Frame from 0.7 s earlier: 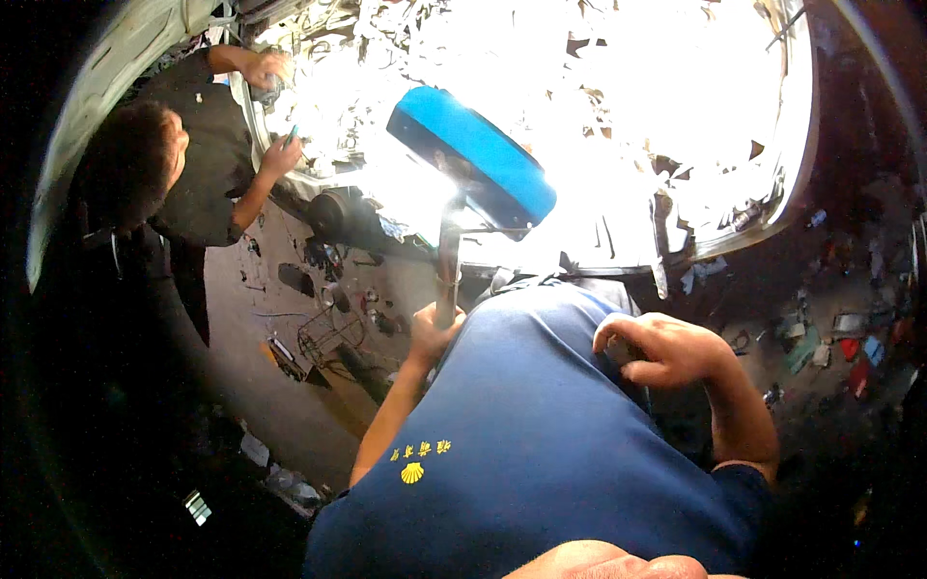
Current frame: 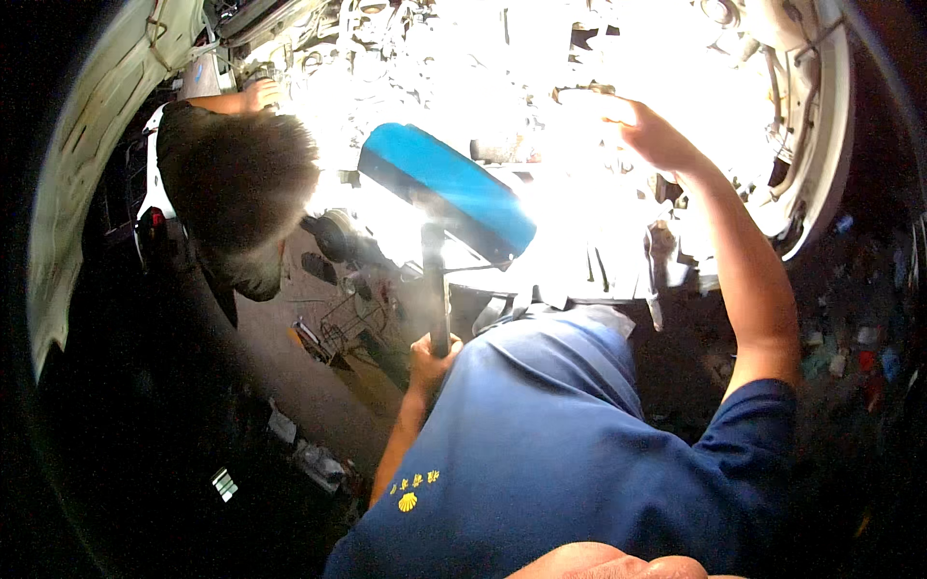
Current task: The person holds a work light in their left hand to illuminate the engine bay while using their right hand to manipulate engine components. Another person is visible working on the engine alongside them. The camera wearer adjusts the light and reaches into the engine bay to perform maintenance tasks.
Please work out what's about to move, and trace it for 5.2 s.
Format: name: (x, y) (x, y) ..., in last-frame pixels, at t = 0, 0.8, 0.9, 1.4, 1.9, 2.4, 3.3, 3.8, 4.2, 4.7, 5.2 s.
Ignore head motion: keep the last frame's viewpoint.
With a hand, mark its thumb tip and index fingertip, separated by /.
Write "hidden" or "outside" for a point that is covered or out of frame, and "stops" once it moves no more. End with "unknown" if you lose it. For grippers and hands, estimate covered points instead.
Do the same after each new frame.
blue work light with handle: (445, 203) (467, 229) (475, 228) (478, 231) (483, 229) stops
right hand: (605, 122)/(596, 102) (540, 118)/(538, 115) (540, 121)/(541, 121) (535, 108)/(531, 110) (540, 105)/(535, 109) (538, 122)/(537, 113) (534, 128)/(532, 127) (532, 122)/(528, 124) (533, 124)/(529, 125) (534, 125)/(530, 126) (543, 123)/(543, 126)

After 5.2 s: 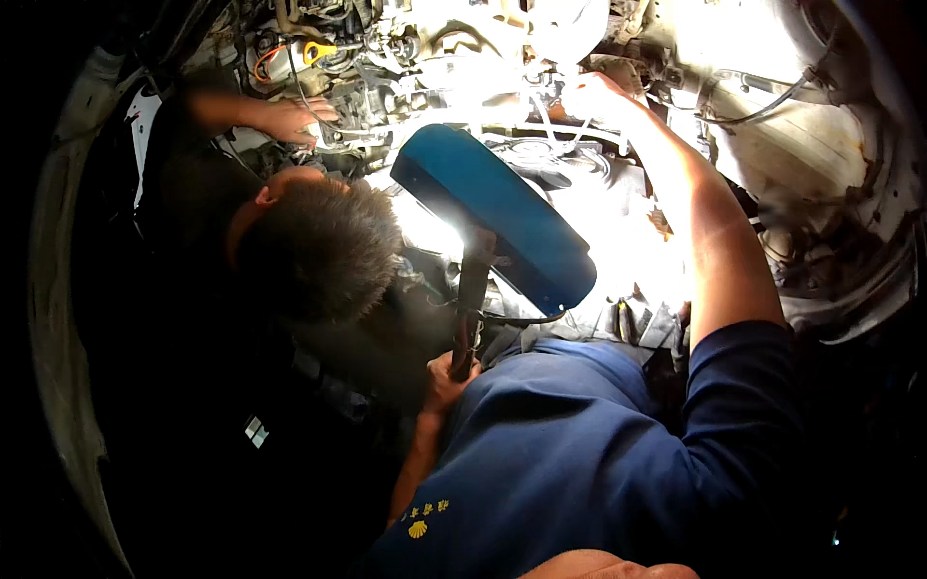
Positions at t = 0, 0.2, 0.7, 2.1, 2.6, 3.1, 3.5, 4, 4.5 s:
blue work light with handle: (491, 226) (494, 215) (470, 209) (486, 211) (472, 208) (460, 219) (464, 205) (473, 192) (487, 193)
left hand: (477, 365)/(471, 363) (480, 362)/(474, 360) (481, 356)/(474, 353) (492, 343)/(487, 337) (483, 346)/(478, 342) (485, 354)/(480, 354) (486, 347)/(480, 348) (482, 331)/(475, 333) (485, 334)/(477, 335)
right hand: (565, 97)/(565, 99) (579, 81)/(576, 88) (702, 158)/(686, 154) (554, 438)/(554, 429) outside (613, 182)/(600, 189) (535, 46)/(531, 28) (504, 76)/(494, 62) (480, 102)/(476, 90)

